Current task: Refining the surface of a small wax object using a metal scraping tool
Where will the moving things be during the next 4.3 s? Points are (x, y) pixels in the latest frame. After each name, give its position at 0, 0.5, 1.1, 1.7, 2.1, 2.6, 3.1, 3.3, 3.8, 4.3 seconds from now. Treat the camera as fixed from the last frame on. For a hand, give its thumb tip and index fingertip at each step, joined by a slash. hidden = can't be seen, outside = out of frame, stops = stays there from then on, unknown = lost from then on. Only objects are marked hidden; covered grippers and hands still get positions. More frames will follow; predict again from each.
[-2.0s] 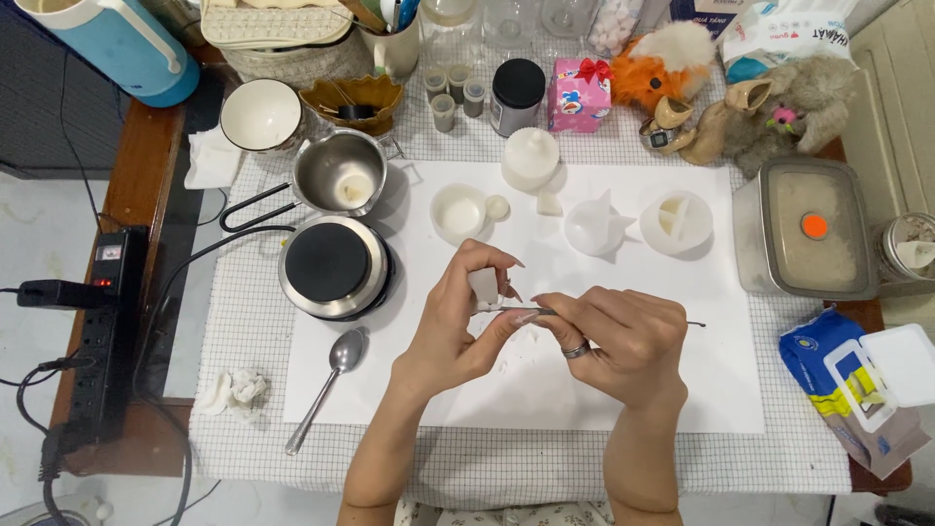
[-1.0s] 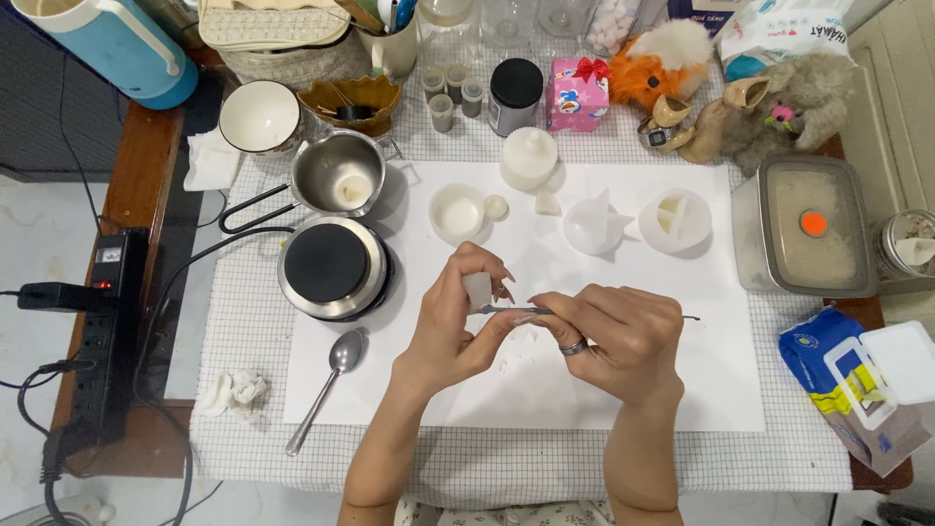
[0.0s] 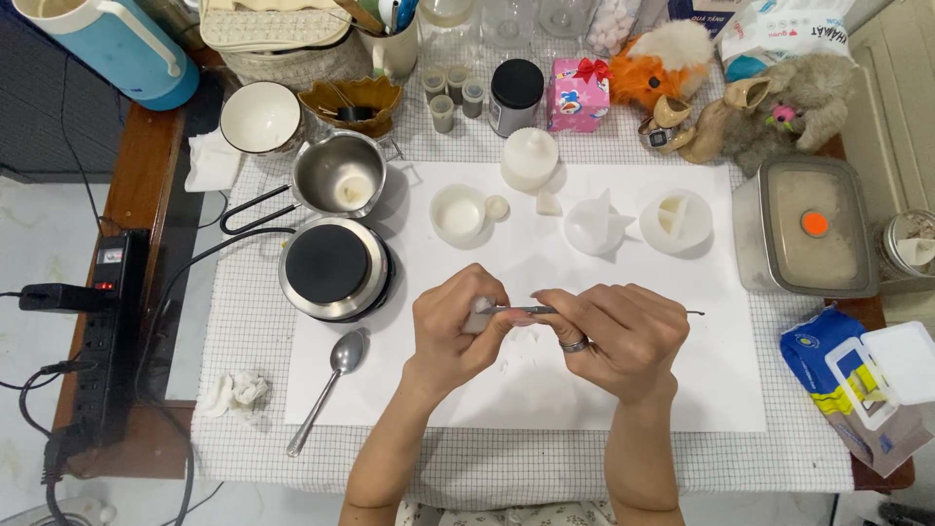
small white wax piece: (479, 313) (469, 289) (487, 307) (485, 294) (487, 304) (476, 320) (485, 300) (489, 307) (474, 324) (469, 298)
left hand: (526, 309)/(503, 311) (532, 307)/(492, 273) (529, 312)/(512, 306) (525, 310)/(507, 284) (525, 309)/(509, 303) (520, 305)/(498, 318) (524, 315)/(508, 291) (527, 320)/(510, 305) (519, 311)/(497, 325) (521, 317)/(492, 286)

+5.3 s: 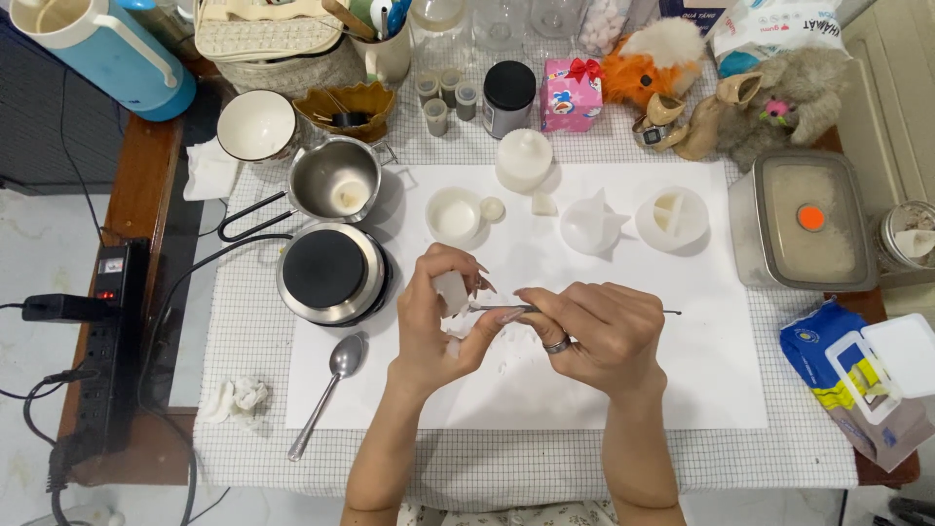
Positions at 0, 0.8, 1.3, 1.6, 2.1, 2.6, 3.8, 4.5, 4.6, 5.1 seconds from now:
small white wax piece: (451, 295) (460, 313) (459, 319) (458, 322) (455, 321) (445, 321) (456, 297) (466, 325) (466, 326) (467, 303)
left hand: (512, 306)/(472, 280) (513, 321)/(483, 306) (510, 319)/(486, 315) (509, 318)/(484, 316) (501, 311)/(480, 316) (491, 304)/(468, 315) (528, 348)/(482, 288) (513, 322)/(489, 314) (514, 318)/(485, 316) (523, 317)/(488, 299)

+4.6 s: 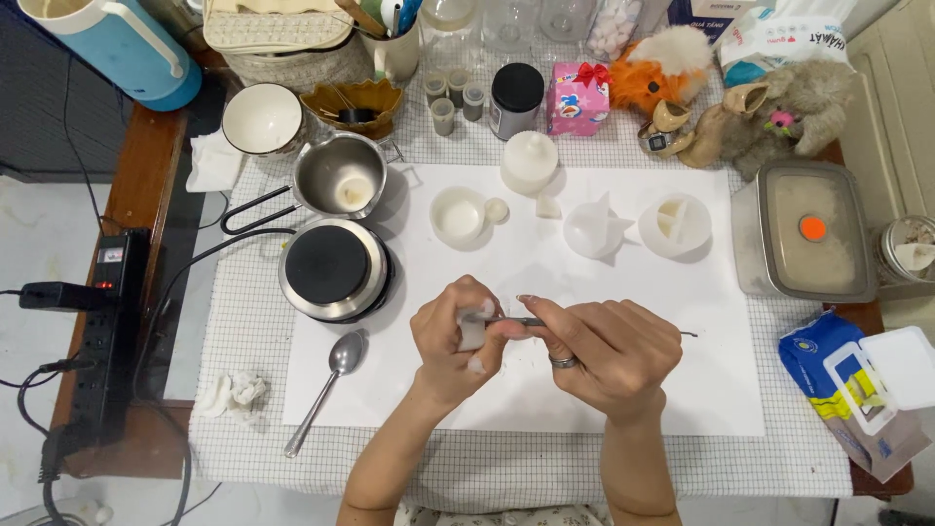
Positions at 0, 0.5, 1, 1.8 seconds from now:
small white wax piece: (472, 327) (474, 304) (471, 317) (459, 308)
thin metal scraping tool: (533, 321) (535, 321) (539, 314) (523, 302)
left hand: (521, 321)/(491, 318) (530, 320)/(495, 301) (523, 309)/(492, 308) (501, 294)/(476, 292)
right hand: (534, 317)/(528, 300) (539, 316)/(534, 308) (537, 306)/(535, 299) (549, 282)/(522, 283)

